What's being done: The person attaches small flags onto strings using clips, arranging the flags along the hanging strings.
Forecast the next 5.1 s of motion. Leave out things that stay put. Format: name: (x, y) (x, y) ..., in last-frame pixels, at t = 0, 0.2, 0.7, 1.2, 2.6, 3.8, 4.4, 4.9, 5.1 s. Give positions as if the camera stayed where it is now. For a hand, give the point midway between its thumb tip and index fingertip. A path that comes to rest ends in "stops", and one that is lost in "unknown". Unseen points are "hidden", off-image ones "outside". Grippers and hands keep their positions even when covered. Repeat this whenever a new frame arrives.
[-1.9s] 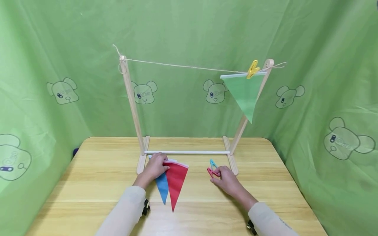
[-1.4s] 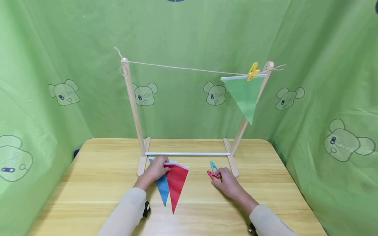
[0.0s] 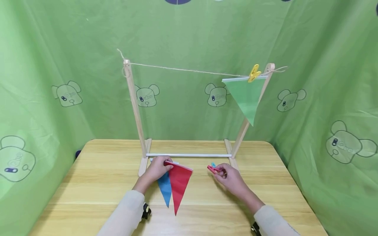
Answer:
red triangular flag: (179, 182) (179, 181) (180, 179) (181, 177) (181, 164) (182, 151) (185, 147) (187, 143) (187, 140)
red clip: (214, 170) (215, 168) (217, 165) (217, 161) (217, 144) (221, 136) (223, 130) (221, 125) (222, 123)
left hand: (183, 165) (183, 163) (183, 162) (184, 160) (185, 151) (188, 141) (189, 135) (190, 130) (191, 127)
right hand: (224, 172) (225, 170) (227, 167) (228, 162) (228, 145) (232, 137) (235, 131) (234, 126) (234, 125)

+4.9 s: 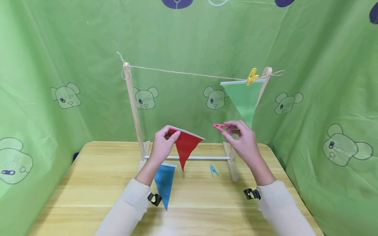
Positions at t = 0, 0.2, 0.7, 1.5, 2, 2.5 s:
red triangular flag: (185, 146) (186, 143) (186, 137) (187, 128) (187, 125) (189, 120)
red clip: (220, 127) (220, 126) (221, 119) (221, 106) (222, 102) (221, 93)
left hand: (189, 132) (189, 129) (189, 124) (189, 114) (189, 110) (190, 105)
right hand: (232, 129) (233, 127) (233, 120) (235, 107) (237, 103) (235, 94)

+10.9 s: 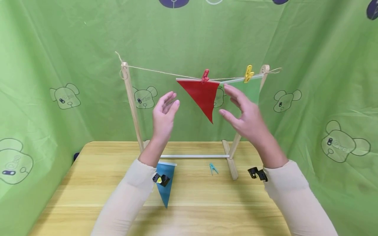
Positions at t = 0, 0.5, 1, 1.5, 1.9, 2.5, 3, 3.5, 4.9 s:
left hand: (185, 96) (181, 112) (179, 123) (175, 133) (175, 142) (173, 151) (171, 156) (171, 161) (169, 162)
right hand: (230, 100) (232, 117) (235, 129) (235, 140) (230, 147) (225, 157) (223, 162) (222, 166) (221, 171)

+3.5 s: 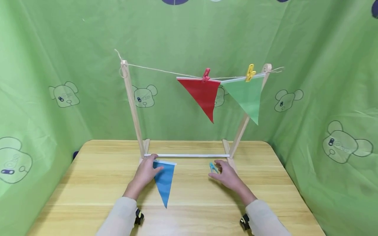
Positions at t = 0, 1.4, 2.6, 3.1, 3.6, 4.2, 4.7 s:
blue triangular flag: (164, 178) (164, 178) (165, 178) (167, 177) (172, 174) (172, 177) (172, 174)

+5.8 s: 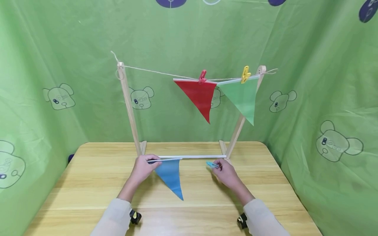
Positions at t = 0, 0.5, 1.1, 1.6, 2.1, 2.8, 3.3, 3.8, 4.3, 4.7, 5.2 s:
blue triangular flag: (169, 174) (170, 170) (169, 168) (169, 164) (170, 160) (168, 151) (168, 148) (167, 143) (167, 137) (165, 132) (166, 126)
light blue clip: (212, 165) (213, 163) (213, 156) (210, 149) (209, 141) (207, 135) (206, 130) (206, 127) (207, 122) (204, 117) (199, 109)
left hand: (171, 161) (172, 159) (174, 156) (173, 153) (174, 148) (171, 141) (170, 135) (169, 130) (168, 124) (166, 120) (166, 112)
right hand: (222, 166) (223, 164) (222, 157) (220, 150) (219, 143) (218, 136) (218, 132) (218, 128) (218, 122) (217, 117) (211, 110)

